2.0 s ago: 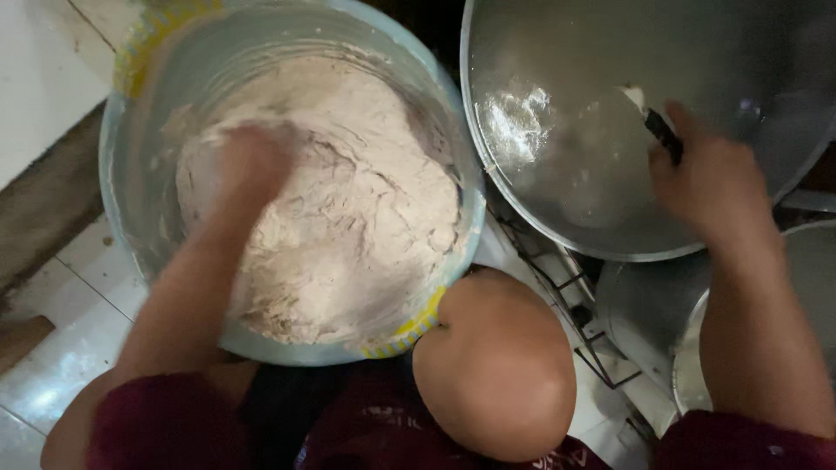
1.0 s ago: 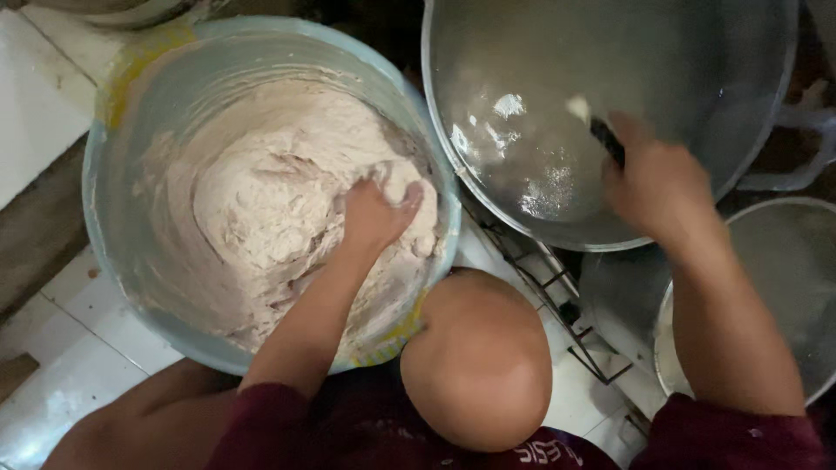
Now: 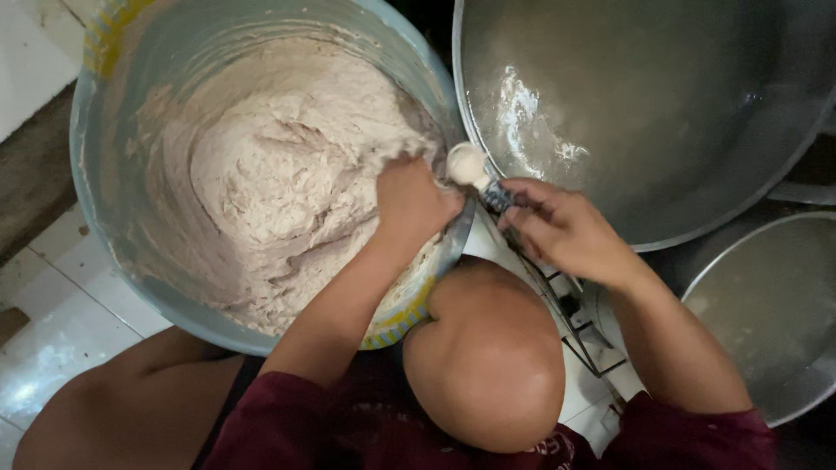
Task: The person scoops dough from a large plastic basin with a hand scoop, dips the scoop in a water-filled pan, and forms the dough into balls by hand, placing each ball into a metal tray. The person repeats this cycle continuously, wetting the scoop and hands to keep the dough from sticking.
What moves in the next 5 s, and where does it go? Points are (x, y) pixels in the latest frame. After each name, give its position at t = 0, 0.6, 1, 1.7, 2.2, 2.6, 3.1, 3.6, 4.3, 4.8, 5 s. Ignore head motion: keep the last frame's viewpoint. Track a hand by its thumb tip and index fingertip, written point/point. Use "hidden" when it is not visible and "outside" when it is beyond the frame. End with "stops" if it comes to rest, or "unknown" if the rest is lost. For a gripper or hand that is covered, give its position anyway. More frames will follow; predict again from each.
white scoop with dark handle: (487, 185) (533, 165) (474, 200) (557, 77) (478, 199) (489, 188) (601, 157) (494, 196) (532, 141) (486, 200) (480, 216)
pale dough ball: hidden (437, 183) (451, 179) (516, 51) hidden hidden hidden hidden hidden hidden hidden
pale dough ball: hidden hidden hidden hidden (451, 179) (469, 161) hidden hidden hidden hidden hidden
pale dough ball: hidden hidden hidden hidden hidden hidden hidden (431, 188) (510, 118) hidden hidden
left hand: (455, 184)/(440, 169) (457, 173)/(443, 171) (456, 180)/(441, 177) (461, 176)/(440, 179) (459, 179)/(452, 172) (434, 180)/(410, 176) (436, 123)/(386, 115) (457, 182)/(442, 176) (452, 174)/(428, 163) (466, 190)/(447, 181) (461, 198)/(444, 182)
right hand: (517, 215)/(503, 185) (546, 199)/(544, 168) (499, 229)/(484, 198) (561, 116)/(570, 88) (504, 227)/(498, 197) (506, 225)/(496, 196) (612, 187)/(624, 151) (518, 225)/(517, 195) (542, 177)/(547, 138) (505, 232)/(505, 197) (506, 243)/(494, 214)

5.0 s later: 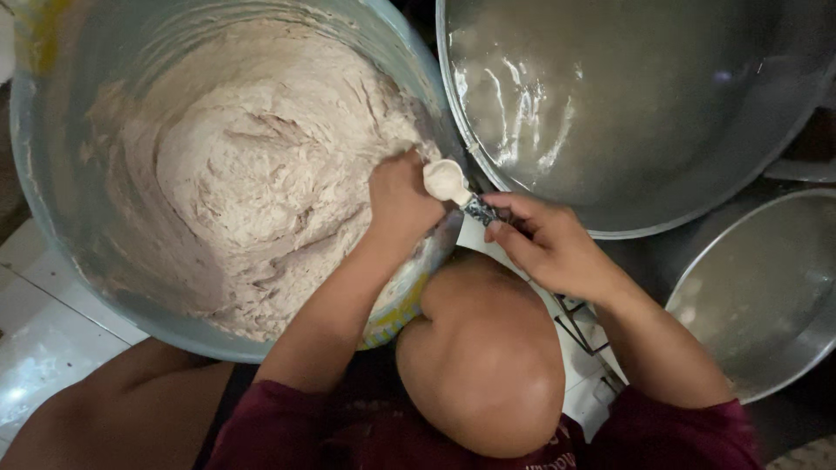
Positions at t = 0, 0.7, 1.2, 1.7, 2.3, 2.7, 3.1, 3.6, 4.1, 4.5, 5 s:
white scoop with dark handle: (470, 202) (495, 187) (601, 154) (554, 166) (598, 145) (498, 191) (481, 207) (574, 172) (481, 212) (590, 143) (501, 200)
pale dough ball: hidden hidden hidden hidden hidden hidden hidden (432, 181) (456, 190) hidden hidden
left hand: (450, 182)/(432, 167) (445, 167)/(427, 172) (428, 146)/(410, 161) (447, 162)/(433, 165) (435, 158)/(423, 172) (464, 183)/(445, 177) (455, 189)/(440, 171) (456, 168)/(440, 178) (462, 190)/(443, 172) (394, 150)/(346, 157) (463, 187)/(441, 181)
right hand: (498, 229)/(485, 199) (520, 210)/(522, 180) (606, 194)/(620, 157) (558, 198)/(565, 175) (604, 182)/(613, 148) (516, 227)/(514, 191) (507, 237)/(496, 205) (582, 207)/(588, 173) (501, 244)/(489, 212) (599, 183)/(606, 149) (533, 229)/(524, 202)

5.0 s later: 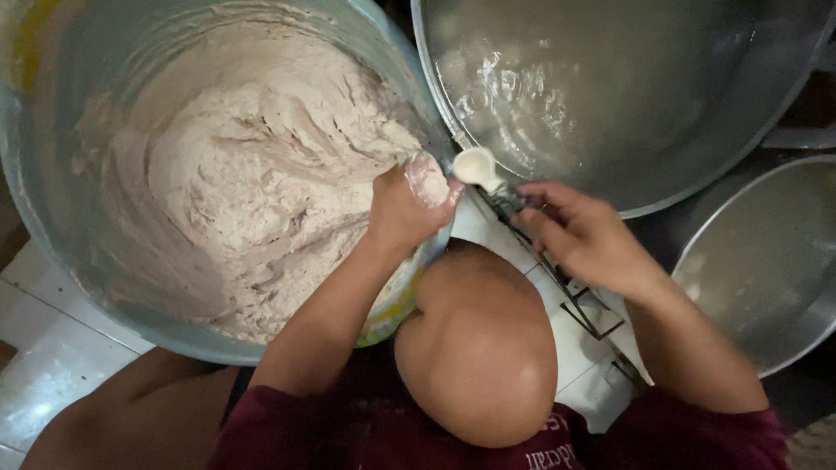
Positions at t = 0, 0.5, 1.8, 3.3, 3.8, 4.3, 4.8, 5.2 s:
white scoop with dark handle: (498, 189) (486, 197) (567, 162) (602, 107) (494, 188) (509, 183) (512, 186) (483, 202)
pale dough ball: (434, 187) (462, 177) hidden hidden hidden hidden hidden hidden
pale dough ball: hidden hidden hidden hidden (428, 182) (489, 152) hidden hidden
pale dough ball: hidden hidden hidden hidden hidden hidden (430, 182) (456, 180)
left hand: (458, 178)/(436, 174) (449, 183)/(433, 170) (448, 180)/(431, 179) (426, 188)/(385, 178) (452, 180)/(433, 170) (441, 175)/(424, 164) (451, 174)/(431, 176) (453, 184)/(438, 171)
right hand: (531, 217)/(521, 190) (518, 226)/(502, 202) (580, 198)/(584, 158) (614, 147)/(625, 112) (527, 216)/(517, 188) (538, 220)/(528, 184) (538, 218)/(533, 182) (516, 231)/(498, 198)

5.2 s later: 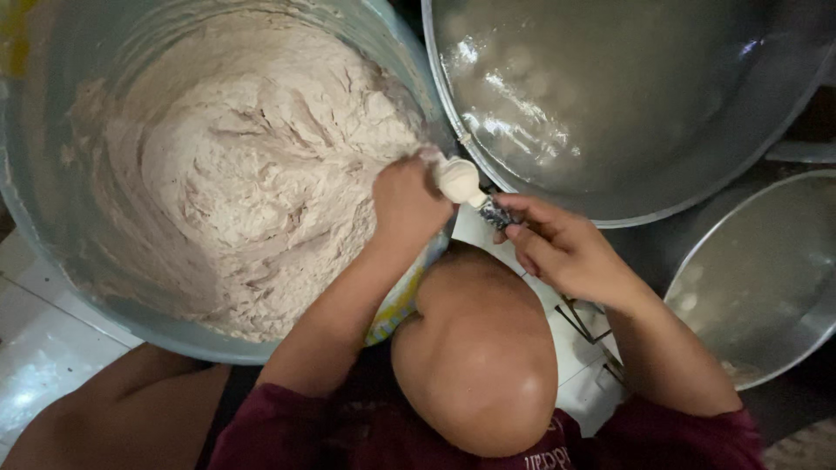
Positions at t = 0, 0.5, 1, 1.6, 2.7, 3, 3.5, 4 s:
white scoop with dark handle: (483, 204) (582, 145) (477, 199) (554, 60) (511, 129) (565, 77) (470, 190) (572, 81)
pale dough ball: hidden (427, 183) (451, 179) hidden hidden hidden hidden hidden
pale dough ball: hidden hidden hidden hidden (491, 99) (521, 56) hidden hidden
pale dough ball: hidden hidden hidden hidden hidden (418, 168) (443, 169) (542, 60)
left hand: (453, 184)/(438, 171) (455, 178)/(440, 179) (453, 185)/(440, 178) (409, 160)/(375, 167) (435, 163)/(412, 157) (440, 159)/(431, 155) (453, 181)/(439, 163) (440, 174)/(433, 166)
right hand: (515, 233)/(498, 199) (586, 192)/(589, 157) (504, 230)/(489, 197) (558, 104)/(566, 72) (533, 165)/(523, 128) (575, 114)/(581, 85) (501, 220)/(484, 185) (585, 120)/(587, 79)

